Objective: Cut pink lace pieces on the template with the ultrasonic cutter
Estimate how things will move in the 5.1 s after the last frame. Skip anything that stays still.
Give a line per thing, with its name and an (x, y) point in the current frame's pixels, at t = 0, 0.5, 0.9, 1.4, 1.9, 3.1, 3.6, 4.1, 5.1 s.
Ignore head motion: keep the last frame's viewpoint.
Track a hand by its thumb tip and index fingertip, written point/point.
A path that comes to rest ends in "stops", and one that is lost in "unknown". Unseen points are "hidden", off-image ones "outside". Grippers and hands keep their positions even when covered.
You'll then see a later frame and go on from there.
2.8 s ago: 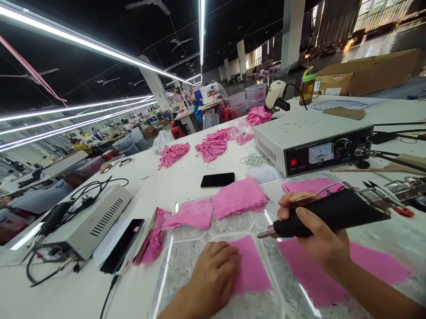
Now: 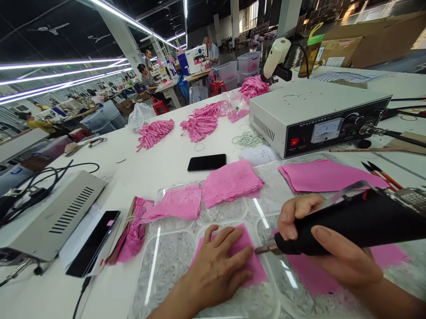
black handheld ultrasonic cutter: (353, 226) (410, 207) (393, 206) (406, 204) (409, 204) outside outside outside outside
left hand: (252, 269)/(252, 252) (285, 311)/(276, 264) outside/(312, 273) outside/(329, 273) outside/(327, 274) outside/(315, 291) outside/(315, 291) outside/(314, 290) (289, 255)/(287, 240)
right hand: (313, 222)/(305, 220) (374, 195)/(363, 195) (352, 199)/(344, 198) (352, 198)/(343, 197) (351, 199)/(342, 197) (370, 211)/(357, 210) unknown

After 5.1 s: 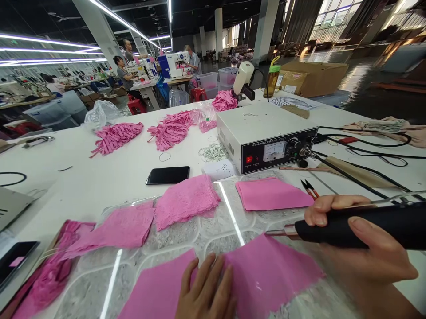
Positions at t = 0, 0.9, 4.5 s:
black handheld ultrasonic cutter: (369, 226) (322, 237) (425, 256)
right hand: (348, 220)/(343, 215) (322, 222)/(323, 224) (394, 245)/(395, 238)

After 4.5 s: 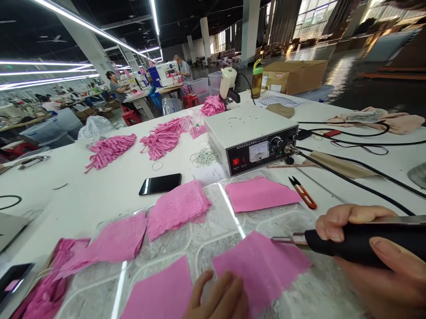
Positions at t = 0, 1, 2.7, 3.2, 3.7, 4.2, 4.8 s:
black handheld ultrasonic cutter: (376, 245) (362, 238) (307, 298) stops
lined pink lace panel: (160, 294) (160, 294) (160, 294) (160, 294) (166, 295) (173, 296) (120, 252)
lined pink lace panel: (263, 268) (263, 268) outside outside outside outside outside
right hand: (361, 236)/(362, 229) (356, 230)/(346, 221) unknown

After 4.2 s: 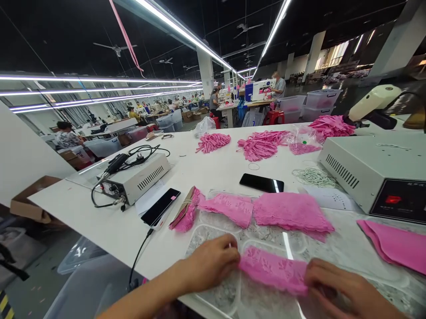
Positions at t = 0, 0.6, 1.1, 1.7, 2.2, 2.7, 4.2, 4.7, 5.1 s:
lined pink lace panel: (273, 276) (222, 211) hidden hidden hidden hidden hidden hidden hidden
lined pink lace panel: (273, 269) (223, 205) (227, 201) stops
sheer pink lace piece: hidden hidden (280, 209) (293, 209) (278, 269) (281, 265) stops
left hand: (235, 261)/(236, 267) (209, 202)/(210, 197) (264, 212)/(263, 205) (253, 210)/(258, 215) (241, 246)/(243, 254) (264, 217)/(263, 210) (260, 211)/(258, 204) (265, 212)/(262, 205) (261, 209)/(257, 202)
right hand: (306, 284)/(308, 298) (242, 209)/(245, 210) (299, 219)/(292, 217) (321, 220)/(305, 218) (316, 261)/(303, 262) (283, 215)/(282, 220) (264, 214)/(266, 212) (263, 213)/(264, 211) (271, 201)/(271, 200)

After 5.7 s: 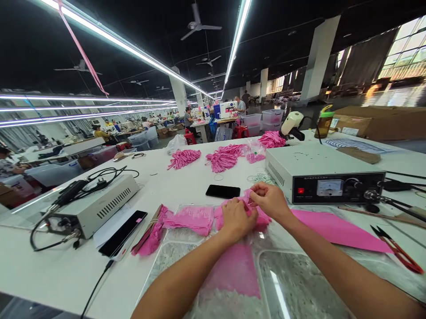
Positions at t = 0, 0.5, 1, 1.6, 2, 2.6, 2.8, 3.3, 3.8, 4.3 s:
sheer pink lace piece: (252, 211) (298, 261) (320, 284) (325, 292) (321, 288) stops
plain pink fabric piece: hidden hidden hidden hidden hidden (327, 224) (320, 223) (317, 221) (326, 224) (323, 281)
left hand: (254, 209)/(245, 209) (269, 276)/(273, 277) (286, 297)/(291, 286) (293, 282)/(291, 285) (307, 230)/(304, 225) (306, 223)/(302, 218) (305, 222)/(300, 217) (307, 221)/(302, 216) (295, 225)/(299, 234) (295, 299)/(299, 314)
right hand: (245, 188)/(245, 189) (341, 265)/(362, 288) (363, 295)/(363, 296) (375, 296)/(377, 309) (362, 254)/(346, 251) (342, 240)/(331, 237) (327, 234)/(320, 236) (322, 230)/(317, 233) (349, 243)/(339, 244) (386, 306)/(364, 298)

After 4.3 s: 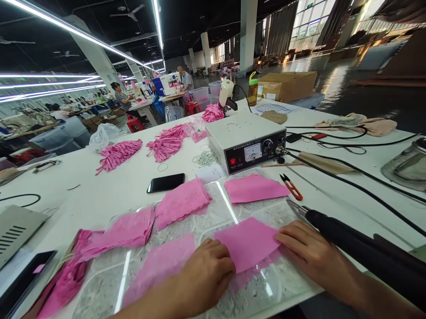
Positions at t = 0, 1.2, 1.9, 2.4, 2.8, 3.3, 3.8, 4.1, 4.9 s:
plain pink fabric piece: (248, 244) (279, 241) (269, 242) (192, 245) (170, 270) (166, 274) (168, 275) (166, 276) (172, 251)
plain pink fabric piece: hidden hidden (241, 268) (241, 268) (241, 268) (241, 268) (241, 268) (241, 268) (252, 243)
left hand: (228, 273)/(231, 285) (268, 246)/(272, 254) (262, 231)/(264, 234) (174, 241)/(172, 216) (143, 297)/(160, 287) (139, 298)/(143, 307) (131, 316)/(152, 302) outside/(147, 307) (232, 280)/(241, 261)
right hand: (283, 243)/(272, 242) (293, 241)/(282, 239) (271, 258)/(281, 261) (209, 249)/(205, 254) (189, 265)/(184, 276) (190, 267)/(185, 283) (196, 273)/(187, 282) (200, 278)/(191, 292) (296, 240)/(286, 236)

